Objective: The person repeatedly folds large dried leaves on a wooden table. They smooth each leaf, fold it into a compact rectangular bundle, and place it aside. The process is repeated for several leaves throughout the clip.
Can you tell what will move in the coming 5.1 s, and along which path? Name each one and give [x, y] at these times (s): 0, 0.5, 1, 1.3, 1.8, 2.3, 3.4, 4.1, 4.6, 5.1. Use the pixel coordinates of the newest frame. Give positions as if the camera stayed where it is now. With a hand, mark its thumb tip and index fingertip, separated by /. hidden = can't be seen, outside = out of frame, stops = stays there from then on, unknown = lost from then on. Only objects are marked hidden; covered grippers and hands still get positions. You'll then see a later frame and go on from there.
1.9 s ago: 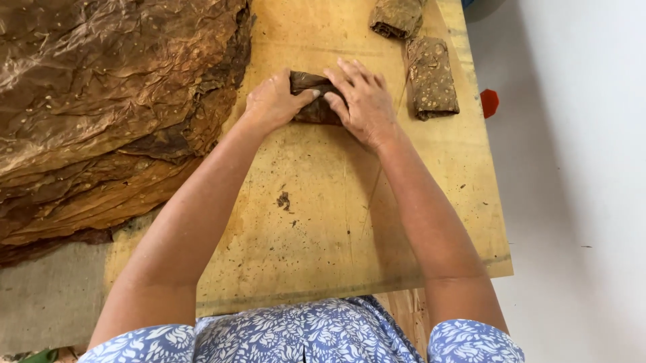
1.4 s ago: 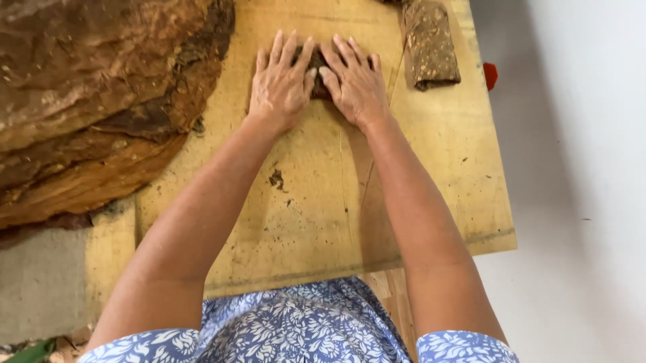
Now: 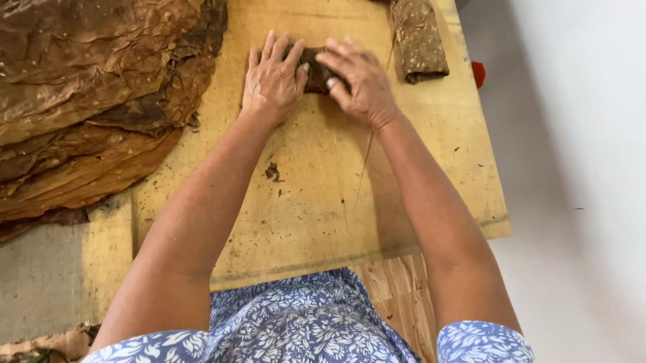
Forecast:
dark reddish-brown folded leaf bundle: [316, 71] [345, 42] outside outside outside stops
large olive-brown dried leaf: [86, 58] [86, 58] [86, 58] [86, 58] [86, 58] [17, 38] outside [18, 44] outside [171, 101]
left hand: [304, 66]/[302, 40] [287, 47]/[277, 11] [289, 48]/[279, 16] [291, 52]/[283, 19] [261, 43]/[259, 28] [176, 23]/[162, 15] [207, 10]/[205, 22] [146, 155]/[158, 48] unknown
right hand: [333, 81]/[320, 53] [340, 66]/[355, 45] [339, 7]/[365, 1] [337, 5]/outside [311, 46]/[331, 30] [308, 53]/[314, 40] [307, 47]/[317, 17] [290, 38]/[270, 28] outside outside

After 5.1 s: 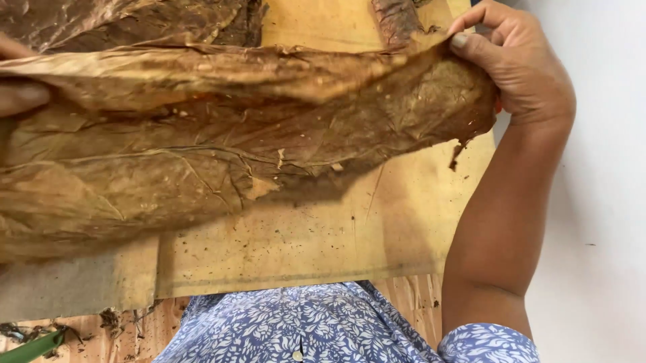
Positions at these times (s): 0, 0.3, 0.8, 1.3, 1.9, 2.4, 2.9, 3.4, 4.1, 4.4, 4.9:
large olive-brown dried leaf: [222, 136] [256, 126] [231, 122] [211, 121] [204, 124] [207, 129] [295, 141] [313, 150] [330, 138] [342, 151] [349, 141]
left hand: [49, 91]/[65, 83] [151, 85]/[140, 62] [321, 114]/[323, 111] [274, 41]/[316, 87] [296, 100]/[290, 100] [280, 99]/[285, 88] [172, 123]/[154, 105] [157, 144]/[152, 122] [258, 121]/[248, 132] [309, 112]/[310, 113] [332, 146]/[331, 129]
right hand: [451, 34]/[455, 35] [407, 56]/[411, 59] [416, 131]/[431, 135] [281, 138]/[291, 115] [303, 108]/[312, 79] [331, 104]/[343, 74] [372, 130]/[383, 105] [264, 131]/[282, 143] [279, 140]/[285, 141] [309, 117]/[301, 118] [334, 126]/[324, 122]

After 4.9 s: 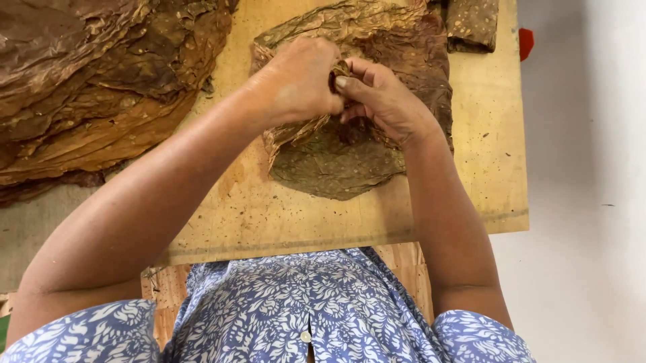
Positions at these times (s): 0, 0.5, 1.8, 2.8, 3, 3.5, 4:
large olive-brown dried leaf: [355, 103] [352, 99] [332, 96] [327, 94] [328, 95] [327, 92] [331, 83]
left hand: [335, 107]/[334, 87] [335, 100]/[328, 56] [277, 79]/[267, 12] [371, 138]/[349, 60] [370, 138]/[346, 62] [367, 132]/[345, 60] [372, 126]/[359, 63]
right hand: [337, 84]/[325, 78] [352, 85]/[353, 83] [295, 98]/[291, 45] [319, 41]/[303, 15] [316, 34]/[303, 7] [285, 4]/outside [340, 28]/[334, 10]

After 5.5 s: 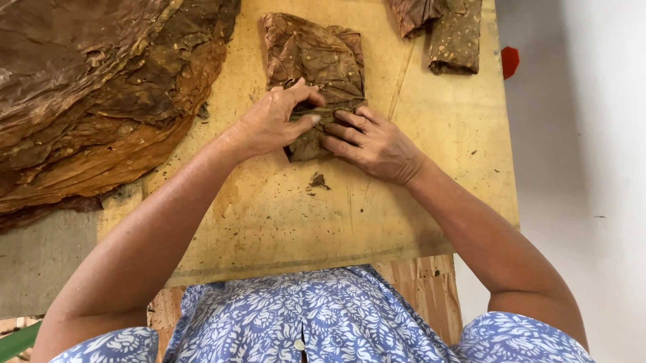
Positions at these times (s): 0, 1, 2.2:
large olive-brown dried leaf: [314, 87] [313, 62] [296, 40]
left hand: [320, 120]/[320, 112] [299, 67]/[293, 55] [297, 20]/[277, 15]
right hand: [332, 154]/[322, 140] [321, 104]/[310, 75] [303, 30]/[302, 2]

